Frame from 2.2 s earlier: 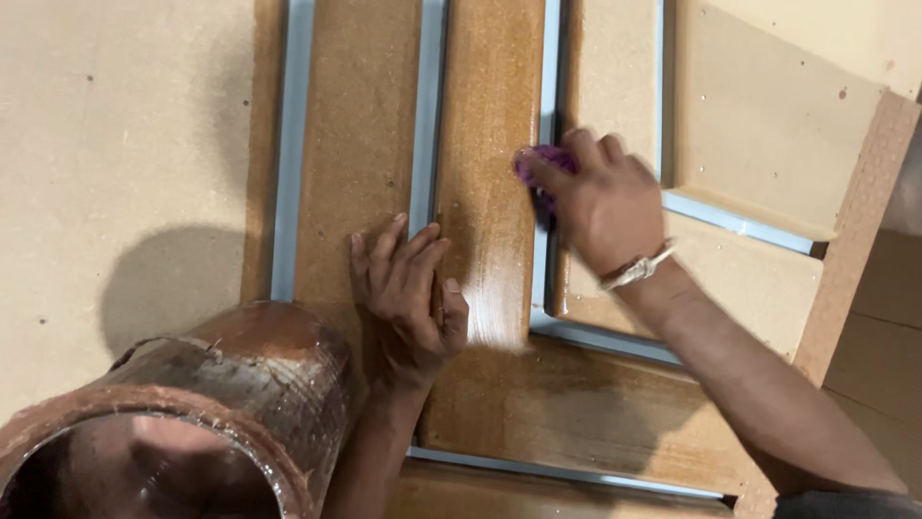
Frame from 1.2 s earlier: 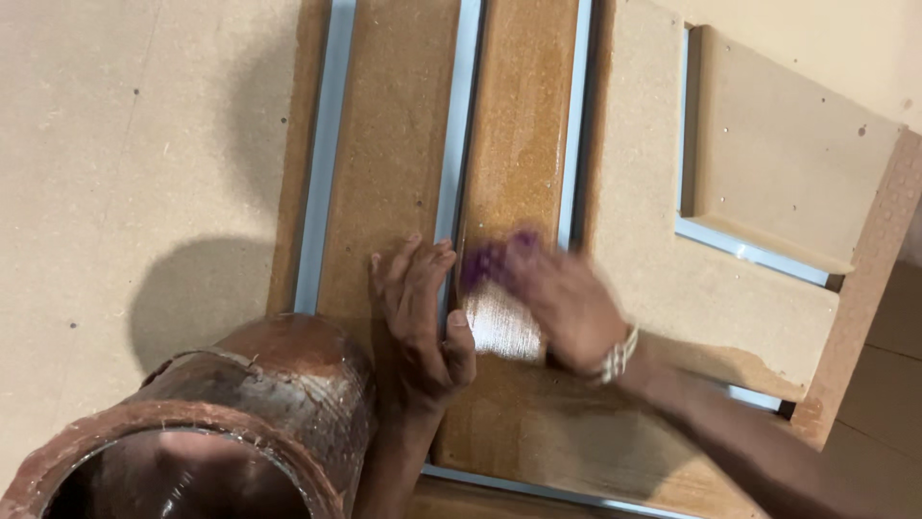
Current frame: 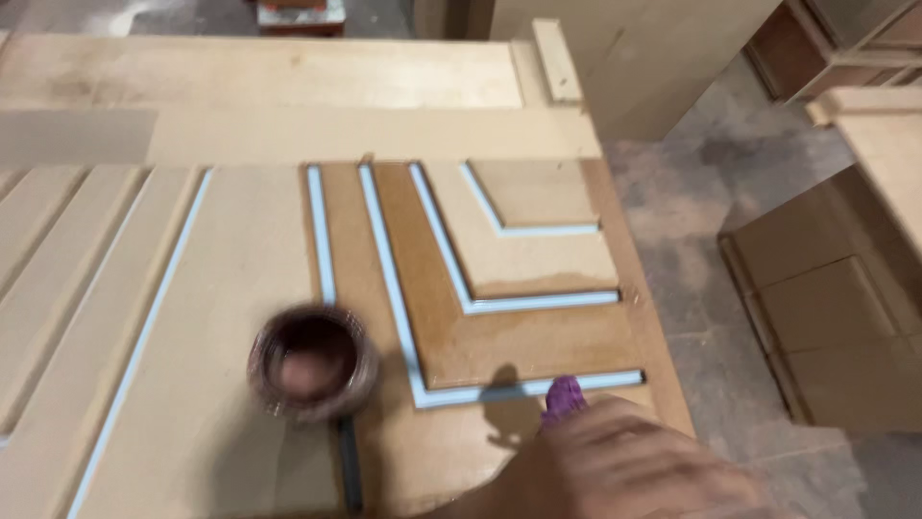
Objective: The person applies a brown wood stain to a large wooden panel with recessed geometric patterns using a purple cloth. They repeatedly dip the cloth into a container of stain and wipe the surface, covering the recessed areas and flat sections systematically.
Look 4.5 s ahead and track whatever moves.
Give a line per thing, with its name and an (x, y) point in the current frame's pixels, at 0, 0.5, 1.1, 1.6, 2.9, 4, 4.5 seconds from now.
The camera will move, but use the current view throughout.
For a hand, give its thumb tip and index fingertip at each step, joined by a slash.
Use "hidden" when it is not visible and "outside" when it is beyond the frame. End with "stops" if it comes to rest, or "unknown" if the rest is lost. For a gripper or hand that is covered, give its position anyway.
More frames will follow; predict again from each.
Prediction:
purple cloth: (563, 399) (500, 393) (339, 302) (333, 317) (532, 189) (516, 193) (583, 196)
left hand: (632, 508)/(663, 484) outside (292, 373)/(289, 350) (294, 383)/(297, 366) (469, 230)/(470, 211) (478, 179)/(474, 164) (486, 182)/(481, 167)
right hand: (601, 408)/(562, 395) (523, 419)/(513, 364) (345, 300)/(352, 297) (349, 310)/(329, 303) (540, 195)/(540, 181) (523, 194)/(526, 185) (591, 195)/(594, 182)

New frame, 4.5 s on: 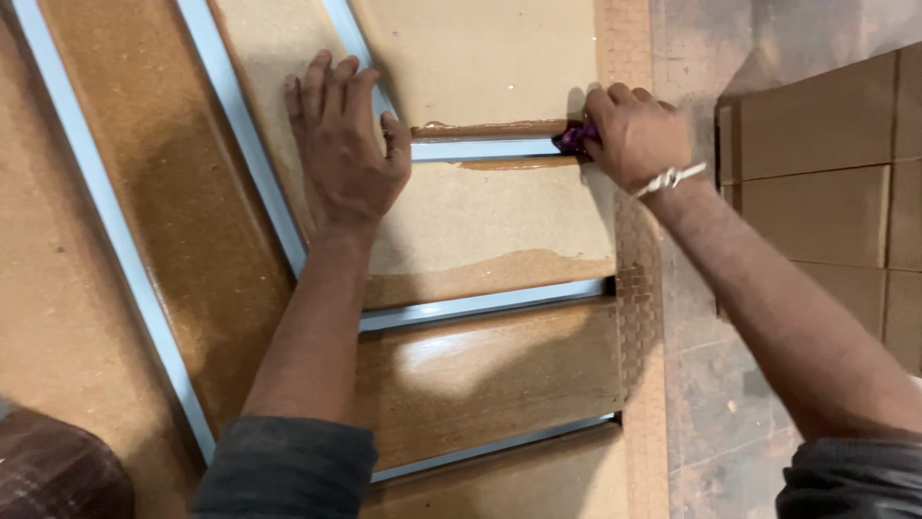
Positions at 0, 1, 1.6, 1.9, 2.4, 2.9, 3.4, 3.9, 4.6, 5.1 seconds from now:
purple cloth: (576, 138) (582, 146) (586, 144) (563, 148) (553, 151) (461, 149) (556, 157) (555, 172) outside outside
left hand: (383, 116)/(370, 76) (386, 122)/(372, 83) (383, 127)/(370, 95) (381, 123)/(367, 89) (365, 110)/(360, 81) (353, 111)/(351, 81) (357, 114)/(349, 84) (377, 307)/(362, 265) outside outside
right hand: (591, 138)/(603, 112) (603, 158)/(596, 143) (601, 152)/(608, 144) (566, 168)/(560, 153) (538, 159)/(537, 152) (471, 174)/(461, 166) (572, 174)/(558, 147) (557, 199)/(566, 149) outside outside

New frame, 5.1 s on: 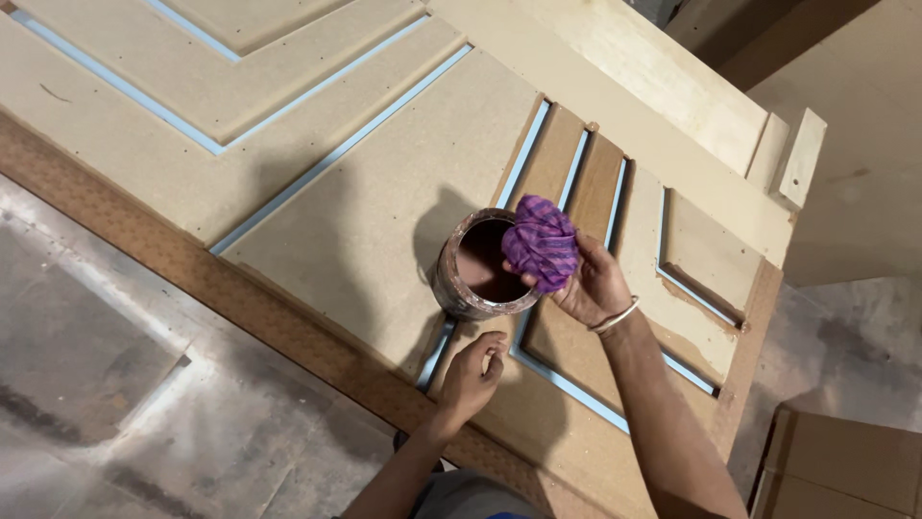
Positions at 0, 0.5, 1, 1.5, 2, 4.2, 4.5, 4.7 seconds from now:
purple cloth: (542, 244) (497, 266) (504, 281) (513, 278) (666, 284) (662, 213) (659, 230) (656, 241)
left hand: (500, 356)/(504, 334) (496, 362)/(502, 340) (469, 390)/(471, 372) (493, 410)/(498, 390) (577, 346)/(581, 320) (639, 244)/(642, 226) stops
right hand: (577, 230)/(528, 226) (502, 268)/(506, 264) (516, 273)/(493, 264) (532, 282)/(531, 266) (692, 296)/(675, 258) (666, 214)/(669, 211) unknown

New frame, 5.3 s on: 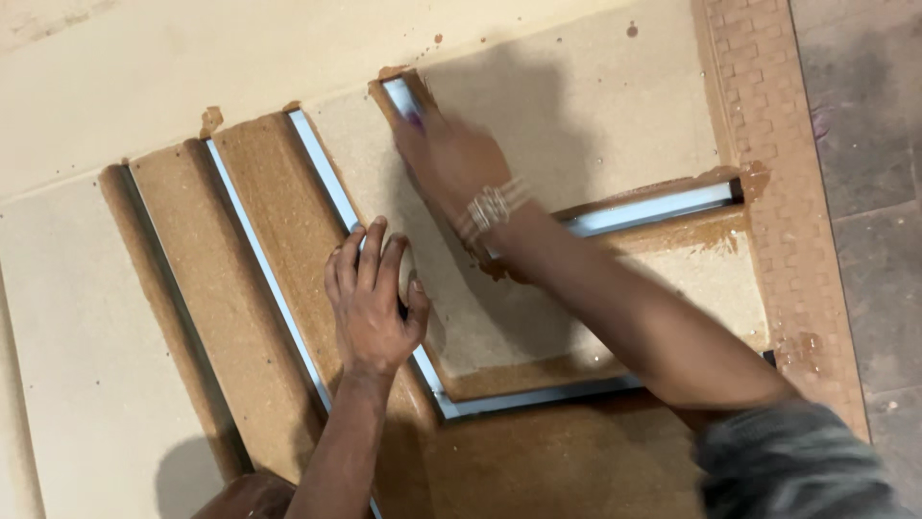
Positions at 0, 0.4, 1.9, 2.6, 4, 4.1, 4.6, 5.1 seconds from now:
purple cloth: (415, 123) (470, 232) (587, 252) (740, 24) hidden hidden outside outside
left hand: (414, 279)/(400, 238) (413, 273)/(399, 233) (415, 275)/(405, 232) (411, 273)/(406, 227) outside outside outside outside
right hand: (410, 147)/(415, 137) (483, 242)/(466, 201) (630, 292)/(598, 259) (773, 58)/(740, 32) (254, 477)/(261, 455) (262, 471)/(264, 449) outside outside

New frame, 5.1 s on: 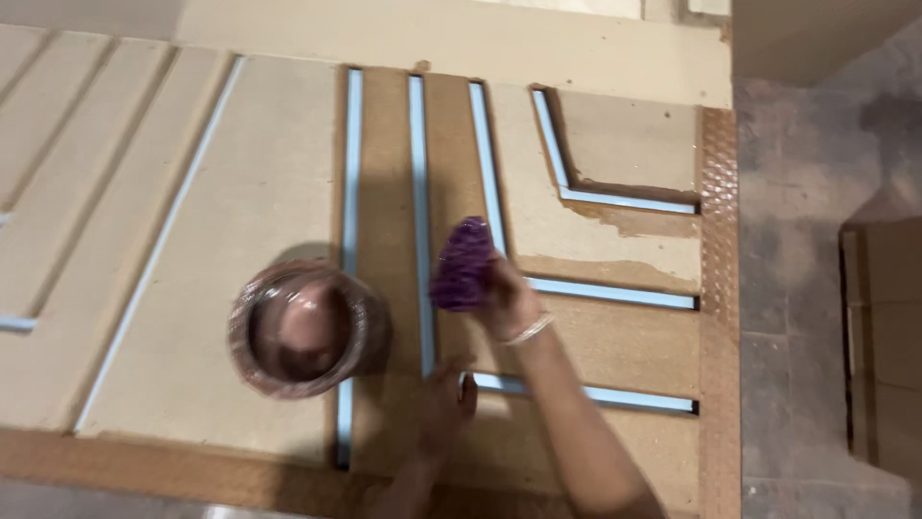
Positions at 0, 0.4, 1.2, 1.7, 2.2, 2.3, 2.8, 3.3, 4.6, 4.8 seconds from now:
purple cloth: (464, 265) (535, 210) (501, 159) (493, 129) (496, 163) (487, 121) (504, 208) hidden (575, 234) (517, 236)
left hand: (469, 373)/(466, 357) (479, 223)/(471, 199) (472, 205)/(466, 183) (472, 199)/(465, 171) (469, 195)/(462, 169) (470, 195)/(462, 170) (470, 194)/(460, 168) (473, 195)/(463, 169) (478, 200)/(469, 177) (478, 200)/(472, 178)
right hand: (489, 266)/(458, 238) (536, 218)/(530, 203) (514, 177)/(500, 167) (508, 131)/(492, 121) (507, 171)/(489, 158) (494, 133)/(478, 123) (501, 216)/(497, 190) unknown

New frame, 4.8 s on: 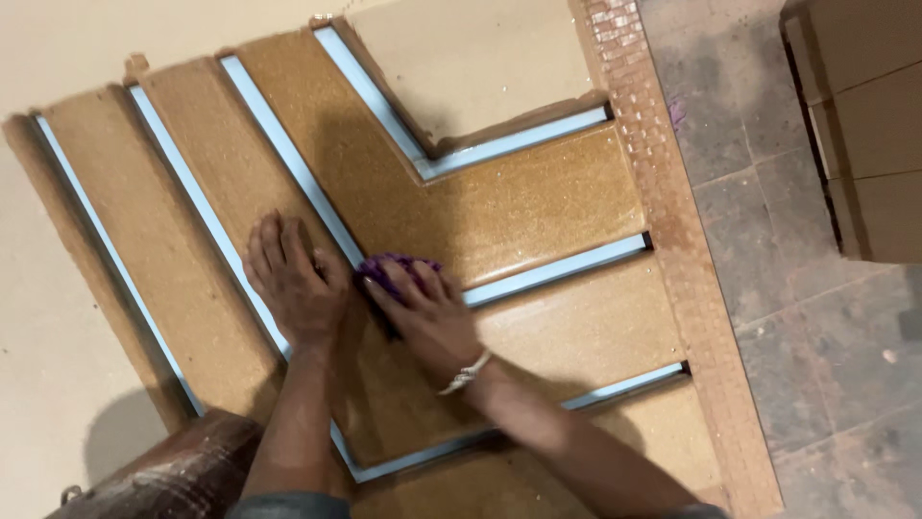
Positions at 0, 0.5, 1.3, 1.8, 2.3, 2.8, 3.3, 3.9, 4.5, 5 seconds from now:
purple cloth: (396, 274) (449, 267) (607, 232) (450, 149) (376, 80) (533, 92) (578, 62) outside (337, 29) (442, 64)
left hand: (317, 246)/(292, 214) (310, 249)/(284, 216) (301, 252)/(276, 219) (296, 258)/(270, 223) (292, 263)/(268, 227) (292, 261)/(261, 225) (309, 235)/(270, 221) (308, 211)/(263, 196) (298, 212)/(257, 194) (296, 215)/(257, 193)
right hand: (415, 308)/(388, 274) (466, 302)/(442, 262) (593, 259)/(592, 224) (464, 178)/(441, 149) (396, 97)/(362, 74) (534, 131)/(511, 102) (600, 89)/(575, 54) (394, 29)/outside (351, 74)/(308, 35) (449, 108)/(413, 62)

